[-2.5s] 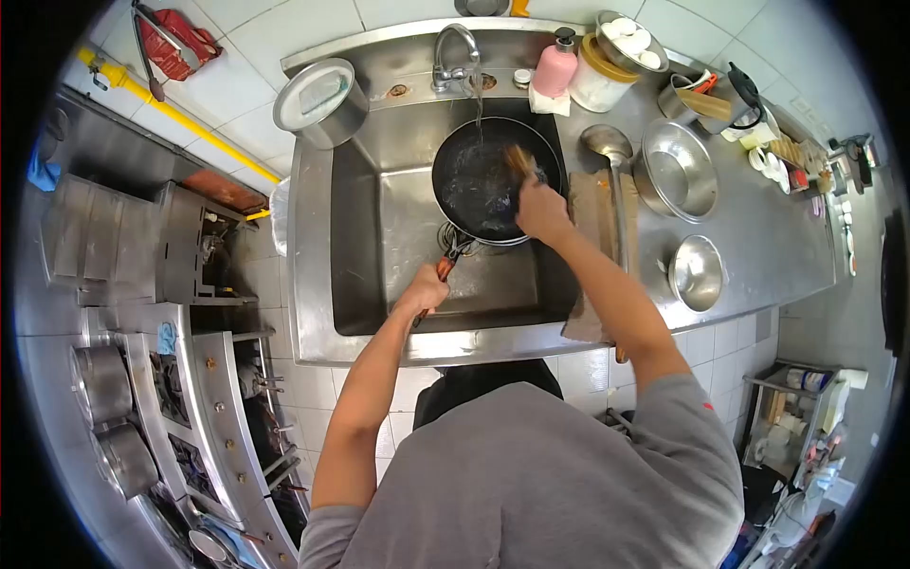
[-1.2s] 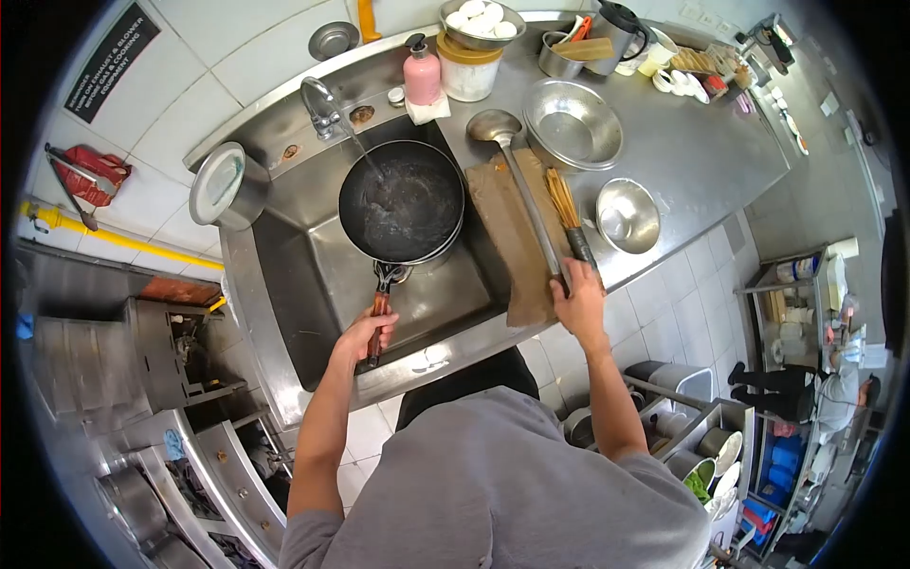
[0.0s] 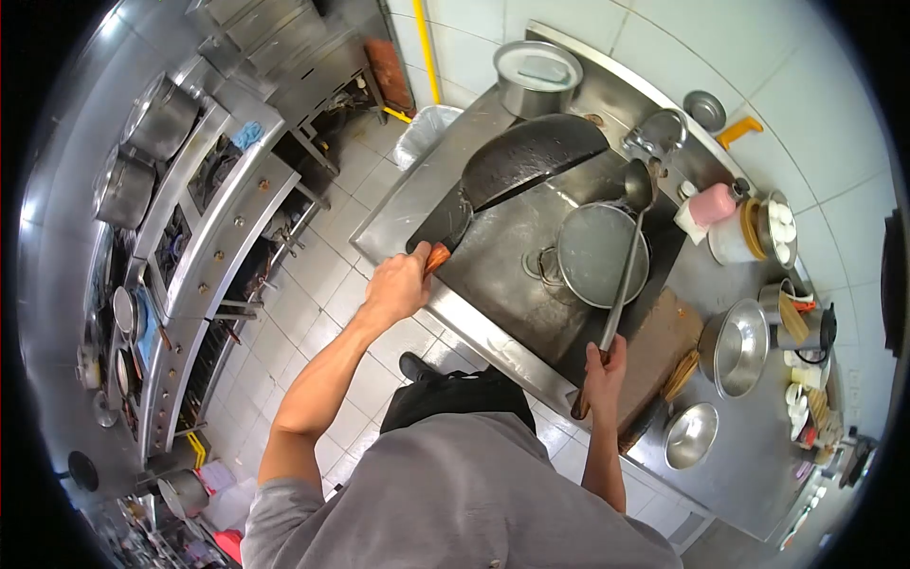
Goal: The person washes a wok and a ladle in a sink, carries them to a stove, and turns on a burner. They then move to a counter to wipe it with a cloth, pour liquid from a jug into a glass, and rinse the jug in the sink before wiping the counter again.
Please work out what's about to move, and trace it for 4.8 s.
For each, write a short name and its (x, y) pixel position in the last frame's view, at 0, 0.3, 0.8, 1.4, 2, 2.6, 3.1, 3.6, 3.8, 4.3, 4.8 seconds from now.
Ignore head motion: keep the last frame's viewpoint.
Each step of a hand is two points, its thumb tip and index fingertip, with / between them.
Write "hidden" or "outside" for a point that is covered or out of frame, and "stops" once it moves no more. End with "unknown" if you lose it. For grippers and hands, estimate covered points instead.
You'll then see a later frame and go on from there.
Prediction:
black wok with wooden handle: (530, 159) (478, 190) (249, 247) (234, 418) (223, 444) (169, 435) (207, 398) hidden hidden hidden hidden
long steel ladle: (627, 270) (606, 306) (449, 286) (188, 263) (154, 290) (153, 309) stops
left hand: (424, 279)/(423, 259) (367, 287)/(370, 271) (261, 356)/(254, 354) (267, 431)/(267, 436) (246, 434)/(247, 438) (190, 429)/(188, 439) (259, 459)/(262, 467) (264, 441)/(272, 442) (270, 441)/(276, 442) (262, 437)/(268, 437) (240, 452)/(247, 456)
right hand: (592, 345)/(601, 336) (551, 375)/(571, 365) (414, 359)/(424, 349) (205, 291)/(204, 284) (163, 302)/(159, 293) (184, 433)/(192, 433) (223, 392)/(225, 389) (215, 347)/(218, 346) (214, 339)/(218, 339) (225, 343)/(225, 328) (228, 377)/(231, 379)

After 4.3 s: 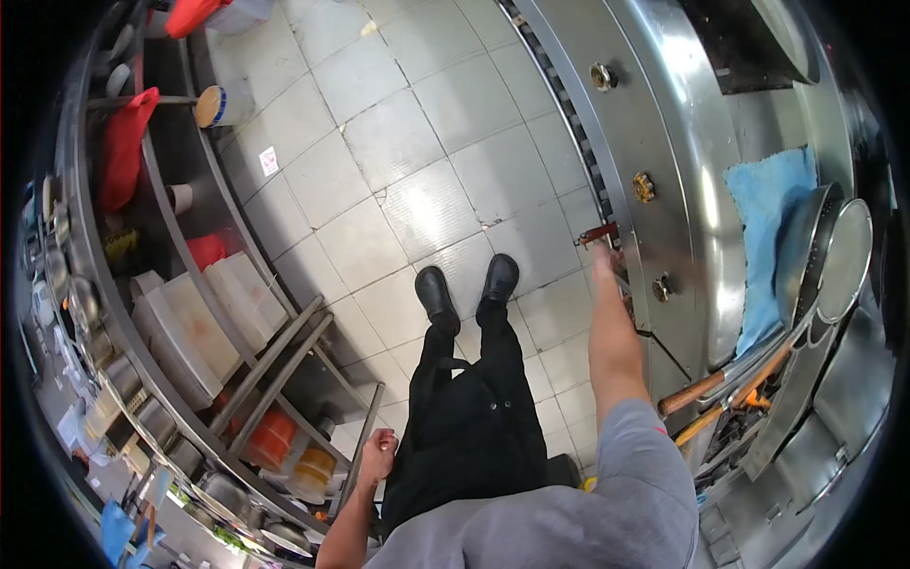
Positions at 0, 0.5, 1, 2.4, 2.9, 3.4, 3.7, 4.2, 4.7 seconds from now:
blue hand towel: (119, 533) (119, 533) (119, 533) (136, 558) (146, 566) (149, 568) (151, 562) (129, 541) (116, 522)
small steel bowl: hidden (56, 231) (56, 231) (56, 231) (56, 231) (41, 290) (83, 388) (92, 468) hidden
left hand: (393, 439)/(392, 434) (372, 470)/(363, 460) (186, 533)/(181, 529) (141, 566)/(135, 559) unknown
right hand: (596, 243)/(617, 249) (529, 311)/(524, 292) (399, 327)/(394, 302) unknown

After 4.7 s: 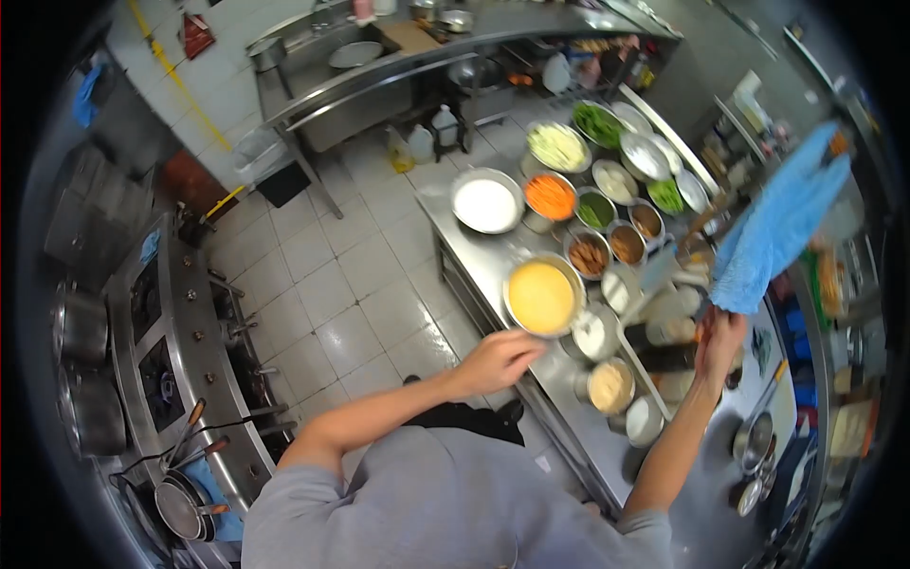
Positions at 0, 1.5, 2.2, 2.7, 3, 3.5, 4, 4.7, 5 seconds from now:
blue hand towel: (776, 220) hidden hidden hidden hidden hidden (760, 199) stops
left hand: (535, 355)/(545, 348) (278, 257)/(281, 259) (290, 202)/(291, 204) (347, 190)/(352, 196) (338, 182)/(340, 188) (339, 264)/(345, 268) (366, 283)/(369, 284) (385, 304)/(391, 309) (451, 299)/(464, 302)
right hand: (722, 300)/(721, 296) (317, 61)/(317, 60) (334, 26)/(333, 26) (334, 18)/(328, 23) (329, 32)/(332, 32) (269, 47)/(275, 49) (213, 178)/(205, 183) (264, 397)/(259, 395) (315, 430)/(314, 438)

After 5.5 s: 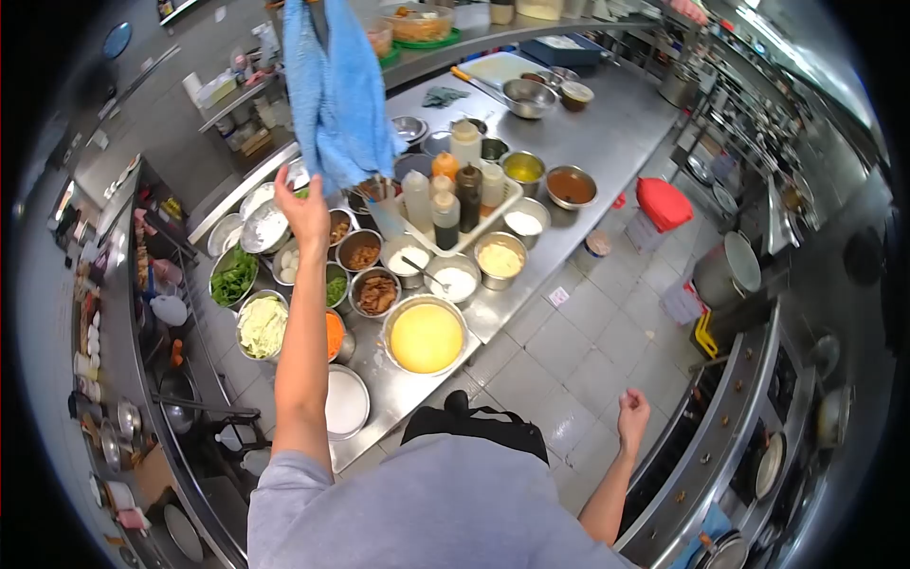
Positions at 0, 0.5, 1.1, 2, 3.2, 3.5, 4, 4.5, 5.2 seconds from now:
blue hand towel: (338, 100) (318, 83) (338, 97) (360, 130) (352, 112) (352, 112) (352, 112) (332, 109) (357, 78)
steel bowl with white residue: (266, 228) (266, 228) (266, 228) (266, 228) (266, 223) (262, 219) (282, 169) hidden hidden
left hand: (315, 175)/(293, 165) (323, 193)/(328, 186) (327, 124)/(318, 122) (224, 93)/(244, 70) (269, 238)/(273, 247) (270, 239)/(271, 241) (287, 180)/(288, 187) (340, 158)/(330, 149) (398, 133)/(350, 143)
right hand: (622, 398)/(627, 391) (417, 140)/(413, 130) (336, 117)/(317, 105) (329, 103)/(321, 101) (624, 443)/(622, 448) (583, 424)/(581, 424) (601, 422)/(601, 420) (597, 457)/(595, 456) (650, 424)/(647, 424)

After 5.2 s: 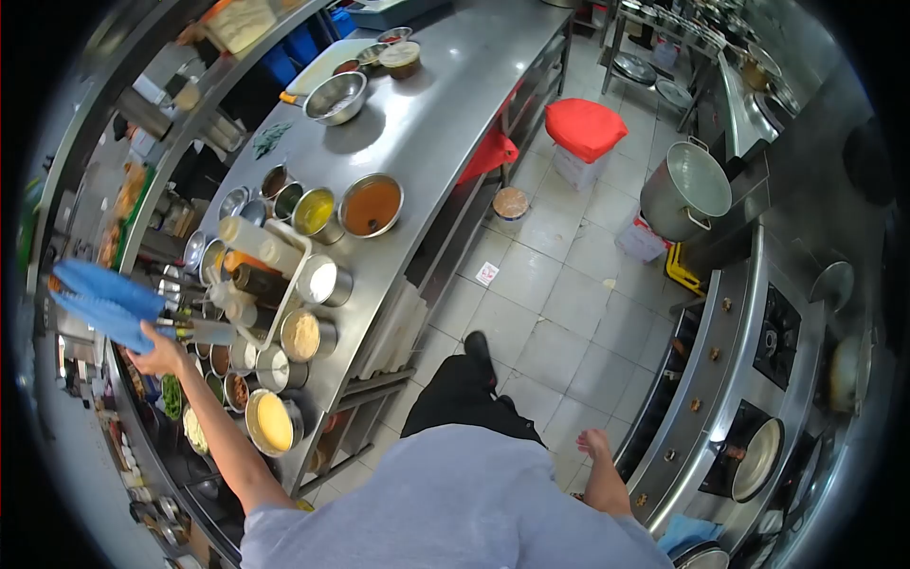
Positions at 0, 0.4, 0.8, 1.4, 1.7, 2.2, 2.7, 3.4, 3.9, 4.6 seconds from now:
round white lid: hidden hidden hidden hidden hidden hidden hidden (569, 97) (566, 97) (520, 204)
clear drinking glass: hidden hidden hidden hidden hidden hidden hidden (577, 101) (586, 118) outside
left hand: (145, 321)/(130, 349) (320, 183)/(321, 178) (426, 179)/(423, 174) (495, 158)/(474, 129) (499, 155)/(472, 130) (501, 153)/(468, 135) (503, 150)/(469, 131) (580, 109)/(560, 87) (585, 113)/(568, 95) (553, 222)/(535, 221)
right hand: (583, 430)/(581, 430) (563, 324)/(564, 326) (540, 219)/(542, 218) (542, 124)/(545, 119) (509, 106)/(511, 96) (493, 109)/(495, 101) (500, 104)/(501, 97) (568, 107)/(564, 97) (586, 126)/(560, 100) outside

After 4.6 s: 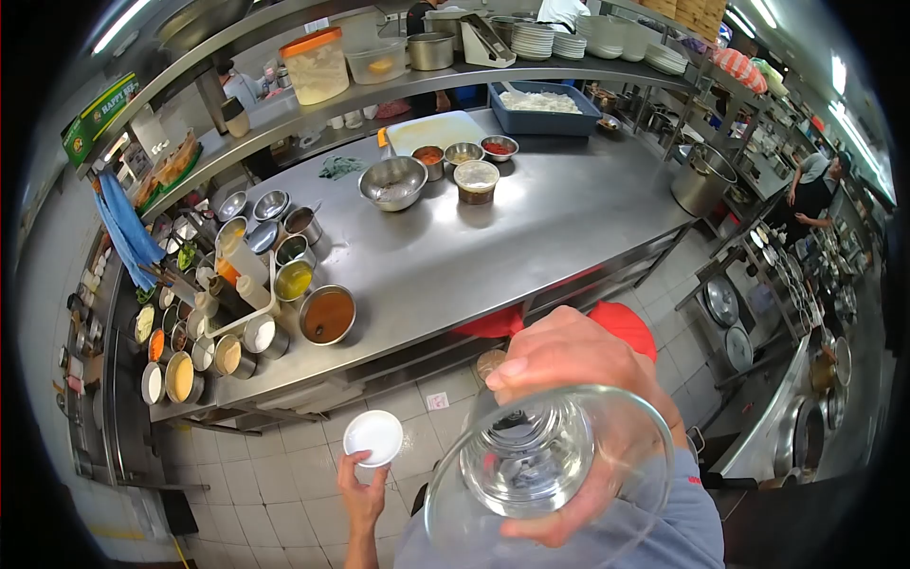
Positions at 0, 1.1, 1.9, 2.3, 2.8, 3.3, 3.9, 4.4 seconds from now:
round white lid: (373, 438) (411, 440) (412, 446) (411, 450) (410, 453) (404, 454) (387, 458) (385, 451)
clear drinking glass: (540, 469) (577, 355) (591, 376) (586, 409) (590, 449) (544, 476) (405, 539) (334, 548)
left hand: (384, 470)/(366, 460) (423, 468)/(404, 455) (425, 473)/(405, 461) (423, 476)/(404, 464) (422, 479)/(403, 467) (416, 480)/(397, 469) (397, 484)/(379, 472) (384, 474)/(379, 465)
right hand: (505, 513)/(510, 372) (535, 473)/(680, 411) (537, 517)/(735, 498) (517, 538)/(731, 556) (515, 562)/outside outside unknown

